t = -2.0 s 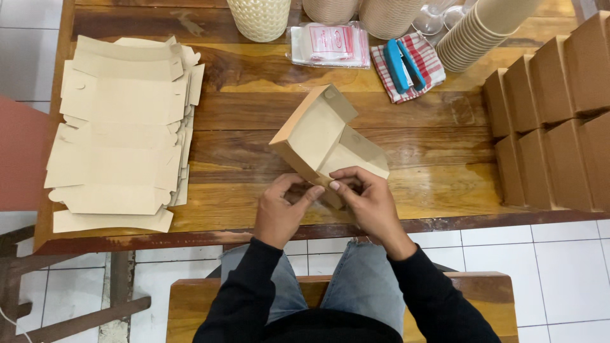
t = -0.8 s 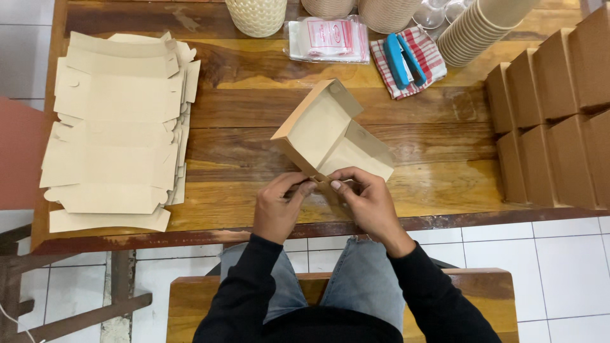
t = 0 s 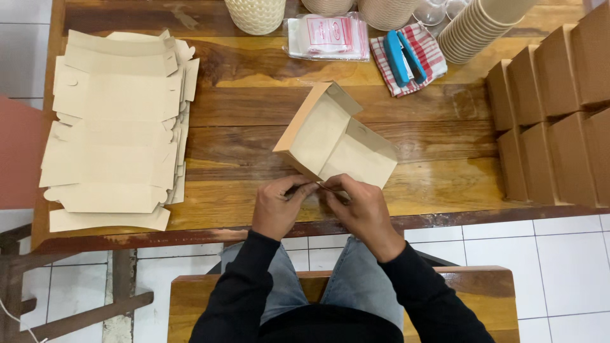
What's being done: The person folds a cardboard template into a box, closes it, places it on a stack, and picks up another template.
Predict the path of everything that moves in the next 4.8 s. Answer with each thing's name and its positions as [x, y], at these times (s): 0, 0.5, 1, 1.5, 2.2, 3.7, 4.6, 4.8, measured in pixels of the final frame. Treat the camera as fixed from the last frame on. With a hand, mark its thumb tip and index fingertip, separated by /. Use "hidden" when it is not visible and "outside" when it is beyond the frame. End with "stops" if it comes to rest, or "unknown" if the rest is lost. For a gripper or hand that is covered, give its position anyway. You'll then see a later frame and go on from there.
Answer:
left hand: [313, 181]/[311, 179] [317, 184]/[316, 184] [328, 211]/[325, 206] [360, 195]/[359, 191] [359, 181]/[359, 189] [367, 192]/[372, 187] [349, 197]/[361, 197] [344, 198]/[354, 200]
right hand: [328, 193]/[325, 185] [327, 197]/[324, 175] [373, 209]/[372, 202] [377, 201]/[372, 195] [370, 196]/[377, 190] [374, 191]/[382, 177] [373, 198]/[381, 182] [371, 200]/[380, 185]

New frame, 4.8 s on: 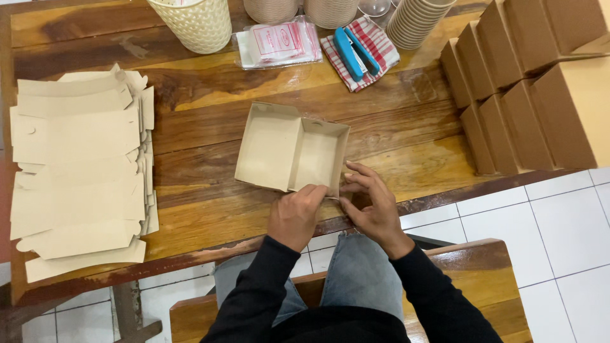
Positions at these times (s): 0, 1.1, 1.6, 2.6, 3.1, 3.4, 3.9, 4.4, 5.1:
brown cardboard clamshell box: [294, 150] [289, 152] [259, 152] [270, 174] [270, 173] [271, 172] [275, 173] [274, 171] [275, 165]
left hand: [315, 200]/[325, 200] [303, 208]/[310, 196] [314, 171]/[292, 163] [311, 196]/[299, 176] [316, 197]/[308, 182] [313, 194]/[307, 182] [326, 197]/[319, 190] [331, 203]/[305, 180] [308, 210]/[274, 181]
right hand: [340, 198]/[344, 182] [341, 171]/[348, 156] [313, 199]/[321, 184] [320, 192]/[334, 183] [323, 192]/[335, 181] [330, 187]/[336, 179] [333, 186]/[345, 180] [329, 195]/[338, 189] [321, 200]/[329, 186]

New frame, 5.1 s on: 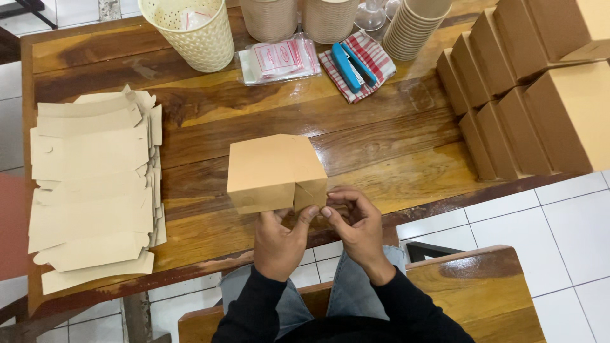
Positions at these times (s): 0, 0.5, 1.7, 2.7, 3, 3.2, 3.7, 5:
brown cardboard clamshell box: [277, 174] [289, 179] [294, 181] [297, 187] [295, 171] [296, 182] [300, 193] [286, 192]
left hand: [311, 218]/[278, 190] [320, 215]/[303, 187] [272, 191]/[225, 161] [253, 169]/[251, 160] [254, 176]/[244, 150] [249, 198]/[239, 155] [266, 227]/[257, 190] [286, 239]/[260, 196]
right hand: [323, 207]/[331, 194] [332, 193]/[331, 168] [322, 202]/[331, 168] [332, 156]/[338, 194] [329, 158]/[325, 145] [336, 181]/[326, 146] [324, 223]/[340, 170] [297, 177]/[309, 159]

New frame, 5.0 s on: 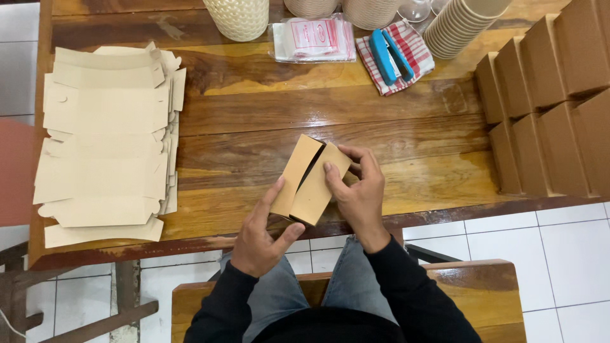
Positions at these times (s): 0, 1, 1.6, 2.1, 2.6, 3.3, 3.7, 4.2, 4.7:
brown cardboard clamshell box: [310, 179] [309, 183] [310, 182] [315, 173] [311, 165] [315, 159] [316, 160] [318, 166] [321, 164]
left hand: [304, 227]/[281, 180] [305, 224]/[285, 186] [298, 218]/[251, 157] [291, 196]/[274, 153] [286, 188]/[273, 155] [286, 189]/[295, 180] [295, 189]/[297, 177] [291, 192]/[277, 156] [301, 194]/[278, 181]
right hand: [324, 165]/[337, 148] [328, 159]/[331, 154] [336, 198]/[347, 140] [342, 187]/[351, 143] [334, 185]/[349, 149] [343, 182]/[335, 165] [334, 184]/[337, 165] [341, 186]/[358, 150] [328, 187]/[376, 126]

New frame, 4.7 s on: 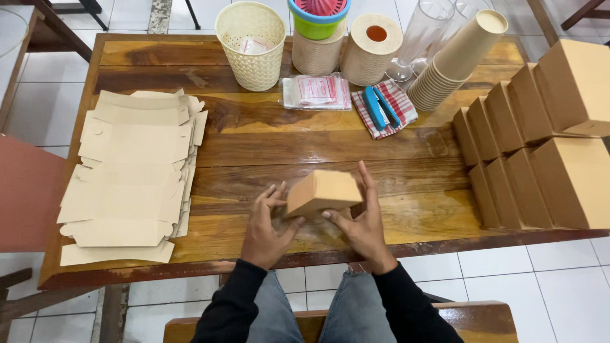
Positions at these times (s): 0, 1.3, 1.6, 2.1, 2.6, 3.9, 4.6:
brown cardboard clamshell box: [322, 193] [320, 197] [316, 198] [289, 201] [346, 184] [609, 173] [604, 176]
left hand: [304, 221]/[284, 208] [305, 218]/[291, 206] [305, 225]/[267, 179] [292, 217]/[282, 196] [273, 212]/[269, 180] [292, 214]/[293, 198] [298, 211]/[296, 195]
right hand: [328, 214]/[370, 162] [324, 210]/[347, 162] [324, 207]/[352, 164] [291, 230]/[321, 170] [340, 220]/[375, 173] [608, 192]/outside [428, 210]/[437, 199]

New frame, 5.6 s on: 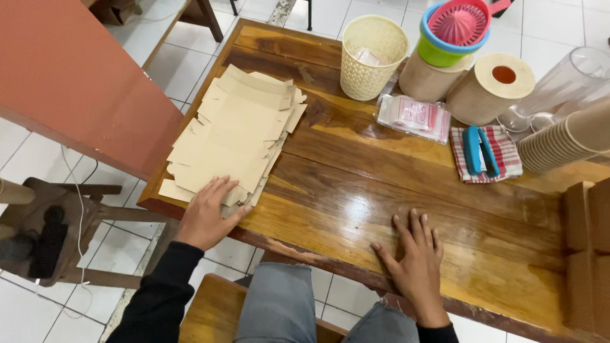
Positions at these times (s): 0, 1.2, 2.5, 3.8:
flat beige cardboard box template: [232, 136] [283, 153] [375, 209] [373, 218]
left hand: [249, 210]/[237, 181] [286, 215]/[293, 202] [362, 201]/[367, 180] [343, 188]/[370, 169]
right hand: [375, 246]/[394, 218] [375, 244]/[393, 218] [395, 214]/[402, 193] [412, 193]/[403, 179]

